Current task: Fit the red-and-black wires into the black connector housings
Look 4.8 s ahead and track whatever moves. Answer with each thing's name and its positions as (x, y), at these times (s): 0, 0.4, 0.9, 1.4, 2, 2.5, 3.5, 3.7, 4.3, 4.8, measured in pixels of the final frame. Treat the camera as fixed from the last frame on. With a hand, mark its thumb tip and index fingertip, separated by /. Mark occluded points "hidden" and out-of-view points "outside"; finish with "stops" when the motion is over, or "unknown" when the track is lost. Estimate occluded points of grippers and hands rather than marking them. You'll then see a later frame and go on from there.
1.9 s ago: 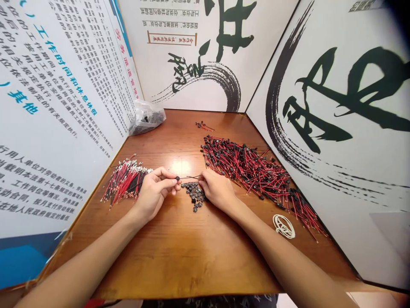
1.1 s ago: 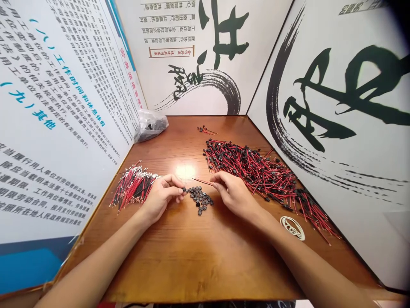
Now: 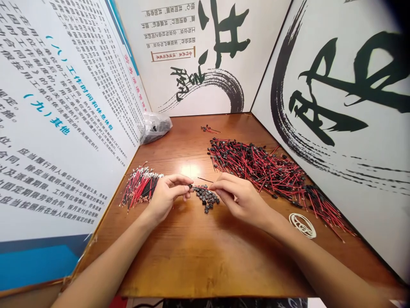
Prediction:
black connector housing: (190, 186) (190, 185) (191, 186) (191, 186) (197, 194) (202, 198) stops
red-and-black wire: (203, 188) (203, 188) (204, 188) (204, 188) (206, 195) stops
left hand: (192, 188)/(192, 183) (193, 188)/(193, 183) (193, 188)/(193, 183) (194, 188)/(193, 184) (198, 194)/(199, 190) (204, 200)/(205, 195) (202, 199)/(206, 199) (202, 199)/(206, 199) (203, 199)/(208, 200) (202, 199)/(206, 194)
right hand: (217, 189)/(208, 192) (218, 189)/(208, 192) (220, 186)/(211, 190) (218, 189)/(207, 192) (213, 192)/(211, 197) (212, 195)/(210, 201) (210, 198)/(209, 204) (209, 199)/(209, 204) (208, 200)/(209, 206) (206, 197)/(207, 201)

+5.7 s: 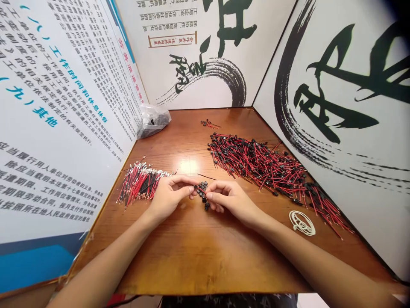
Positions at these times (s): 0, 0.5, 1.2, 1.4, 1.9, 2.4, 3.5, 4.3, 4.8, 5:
black connector housing: (195, 187) (192, 185) (190, 188) (190, 187) (189, 187) (191, 187) (198, 197) (197, 196) (193, 191) (193, 191)
red-and-black wire: (202, 192) (200, 192) (202, 192) (202, 191) (199, 194) (201, 195) (204, 206) (203, 205) (202, 202) (202, 201)
left hand: (196, 189)/(199, 185) (191, 185)/(195, 183) (189, 188)/(194, 188) (189, 188)/(194, 185) (189, 187)/(193, 185) (191, 189)/(195, 186) (198, 197)/(203, 197) (196, 195)/(201, 195) (193, 191)/(196, 190) (193, 190)/(196, 189)
right hand: (204, 194)/(207, 198) (203, 197)/(204, 199) (210, 193)/(209, 195) (210, 191)/(210, 193) (204, 200)/(206, 204) (206, 201)/(208, 206) (205, 214)/(208, 211) (202, 213)/(207, 211) (207, 210)/(211, 211) (208, 213)/(212, 212)

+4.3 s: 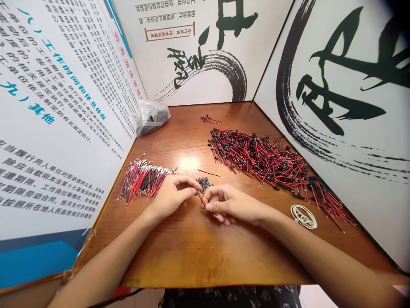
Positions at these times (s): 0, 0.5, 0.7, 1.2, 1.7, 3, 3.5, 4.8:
black connector housing: (197, 192) (193, 186) (193, 187) (201, 192) (206, 198) (205, 191) stops
red-and-black wire: (203, 200) (202, 197) (202, 196) (207, 197) (208, 197) (208, 191) stops
left hand: (197, 191)/(201, 191) (193, 187)/(196, 186) (193, 186)/(196, 184) (200, 192)/(202, 192) (205, 200)/(207, 201) (207, 192)/(202, 193) (204, 191)/(202, 193) (202, 189)/(201, 193)
right hand: (203, 208)/(207, 206) (207, 205)/(212, 206) (209, 208)/(213, 207) (210, 202)/(214, 203) (209, 195)/(212, 199) (209, 189)/(211, 192) (208, 190)/(220, 197) (211, 190)/(219, 193)

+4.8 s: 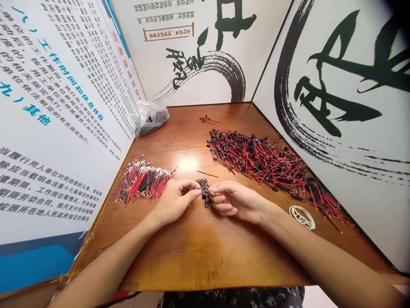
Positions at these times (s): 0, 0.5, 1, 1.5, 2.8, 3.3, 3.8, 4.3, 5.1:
right hand: (210, 192)/(218, 194) (212, 192)/(211, 195) (214, 196)/(218, 195) (211, 194)/(207, 193) (207, 199)/(212, 203) (212, 195)/(212, 189) (209, 193)/(209, 197) (207, 197)/(208, 195) (209, 197)/(209, 201)

